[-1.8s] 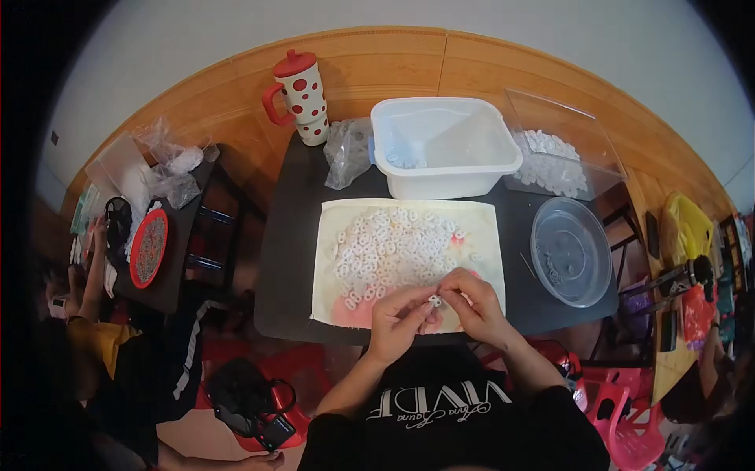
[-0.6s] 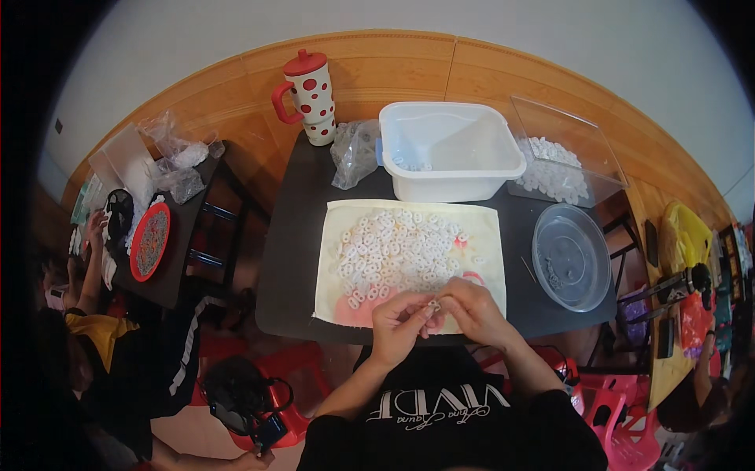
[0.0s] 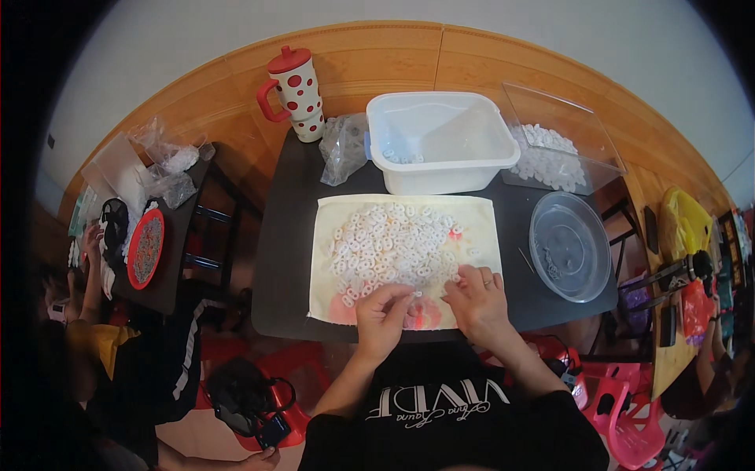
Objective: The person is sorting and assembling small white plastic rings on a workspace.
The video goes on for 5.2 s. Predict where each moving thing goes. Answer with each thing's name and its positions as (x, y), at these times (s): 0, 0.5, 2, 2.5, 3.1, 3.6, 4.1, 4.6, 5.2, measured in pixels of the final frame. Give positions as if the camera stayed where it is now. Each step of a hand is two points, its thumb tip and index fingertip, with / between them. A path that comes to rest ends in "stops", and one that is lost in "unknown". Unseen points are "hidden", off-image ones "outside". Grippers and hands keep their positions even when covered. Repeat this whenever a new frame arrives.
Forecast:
small white plastic ring cover: (454, 279) (444, 286) (423, 301) hidden hidden hidden hidden hidden hidden
left hand: (408, 296)/(413, 288) (416, 300)/(416, 284) (415, 304)/(422, 289) (411, 310)/(416, 299) (406, 311)/(418, 299) (411, 311)/(417, 300) (403, 310)/(418, 299) (407, 314)/(418, 302) (411, 313)/(416, 296)
right hand: (453, 300)/(452, 290) (450, 292)/(445, 286) (437, 306)/(427, 296) (435, 316)/(424, 309) (437, 322)/(425, 312) (436, 319)/(422, 306) (430, 320)/(428, 306) (430, 324)/(425, 313) (542, 180)/(542, 176)

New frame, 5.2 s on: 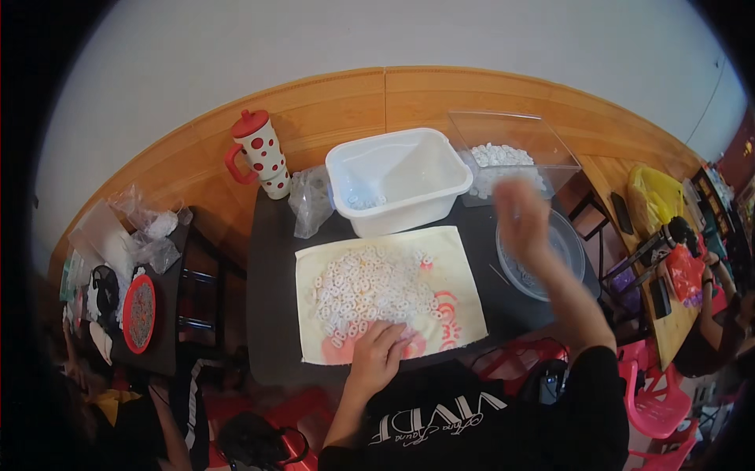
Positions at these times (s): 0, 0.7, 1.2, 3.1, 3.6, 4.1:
right hand: (500, 196)/(499, 193) (433, 293)/(427, 288) (434, 303)/(432, 299) (530, 275)/(525, 266) (526, 267)/(521, 262) (425, 318)/(423, 317)

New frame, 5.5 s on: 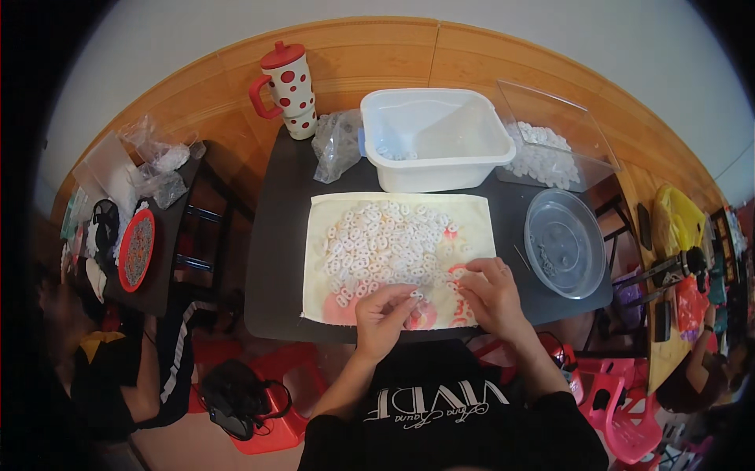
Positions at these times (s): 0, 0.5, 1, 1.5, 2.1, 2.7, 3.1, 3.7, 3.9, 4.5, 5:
small white plastic ring base: (416, 294) (418, 296) (420, 298) (423, 303) stops
small white plastic ring cover: hidden hidden (454, 287) (440, 288) (439, 288) (439, 288) (438, 291) (438, 293) (438, 293) (432, 300) (428, 301)
right hand: (467, 291)/(465, 284) (459, 300)/(459, 294) (456, 290)/(450, 287) (445, 290)/(440, 286) (466, 306)/(464, 303) (445, 295)/(444, 284) (445, 297)/(442, 288) (446, 297)/(444, 287) (446, 297)/(445, 287) (441, 305)/(437, 300) (437, 302)/(435, 296)

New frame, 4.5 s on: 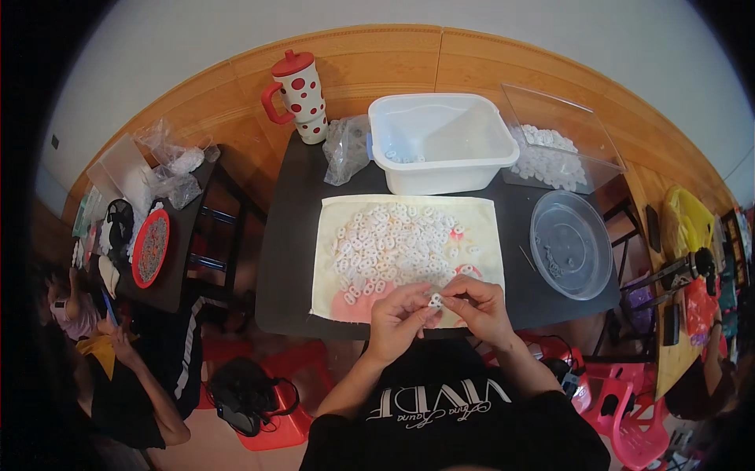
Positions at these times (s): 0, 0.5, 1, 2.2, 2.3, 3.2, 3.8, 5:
small white plastic ring base: (434, 304) (432, 302) hidden (568, 118) (559, 120) hidden hidden hidden
small white plastic ring cover: (436, 299) (433, 300) hidden (568, 118) (559, 120) hidden hidden hidden
left hand: (430, 309)/(430, 284) (425, 306)/(430, 292) (415, 314)/(425, 302) (421, 310)/(427, 294) (421, 310)/(426, 295) (423, 302)/(427, 288) (415, 298)/(415, 284) (428, 298)/(432, 294)
right hand: (445, 304)/(441, 299) (441, 301)/(439, 295) (444, 322)/(431, 310) (580, 125)/(579, 123) (571, 143)/(571, 139) (450, 288)/(450, 279) (461, 286)/(460, 279) (525, 259)/(527, 252)

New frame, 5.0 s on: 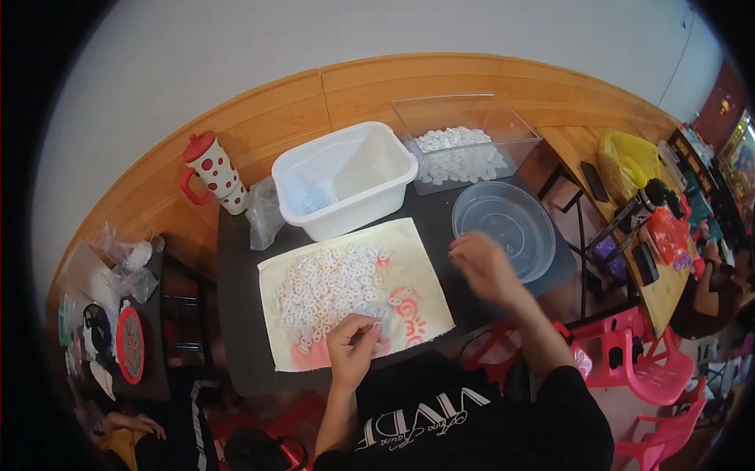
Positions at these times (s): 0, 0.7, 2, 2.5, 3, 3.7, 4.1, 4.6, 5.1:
left hand: (376, 327)/(378, 323) (366, 347)/(368, 334) (383, 327)/(381, 315) (383, 328)/(383, 315) (385, 328)/(385, 316) (383, 326)/(381, 314) (361, 326)/(358, 315) (365, 329)/(363, 320) (365, 329)/(363, 320)
right hand: (458, 262)/(457, 255) (496, 236)/(490, 229) (435, 293)/(435, 296) (393, 317)/(393, 317) (392, 318)/(391, 317) (411, 293)/(406, 290) (414, 302)/(408, 295) (417, 310)/(406, 306) (398, 316)/(400, 309)

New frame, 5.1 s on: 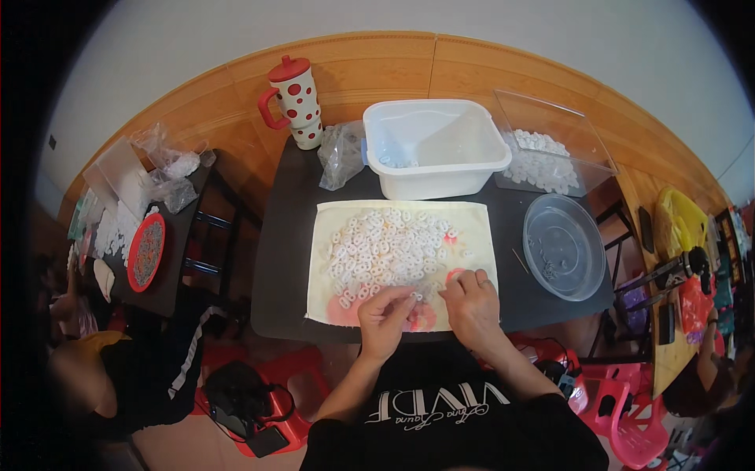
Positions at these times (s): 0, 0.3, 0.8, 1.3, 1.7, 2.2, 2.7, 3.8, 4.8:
small white plastic ring base: (416, 297) (417, 296) (430, 309) (436, 311) (434, 308) (431, 305) hidden hidden hidden
left hand: (411, 300)/(412, 290) (413, 301)/(414, 290) (425, 312)/(430, 297) (430, 316)/(435, 298) (428, 312)/(432, 294) (425, 309)/(428, 292) (420, 311)/(425, 299) (416, 318)/(416, 313) (425, 314)/(427, 303)
right hand: (445, 296)/(451, 290) (451, 290)/(444, 284) (451, 297)/(441, 293) (444, 307)/(441, 299) (445, 310)/(436, 300) (441, 307)/(435, 299) (443, 310)/(432, 306) (438, 323)/(427, 320) (449, 272)/(445, 264)

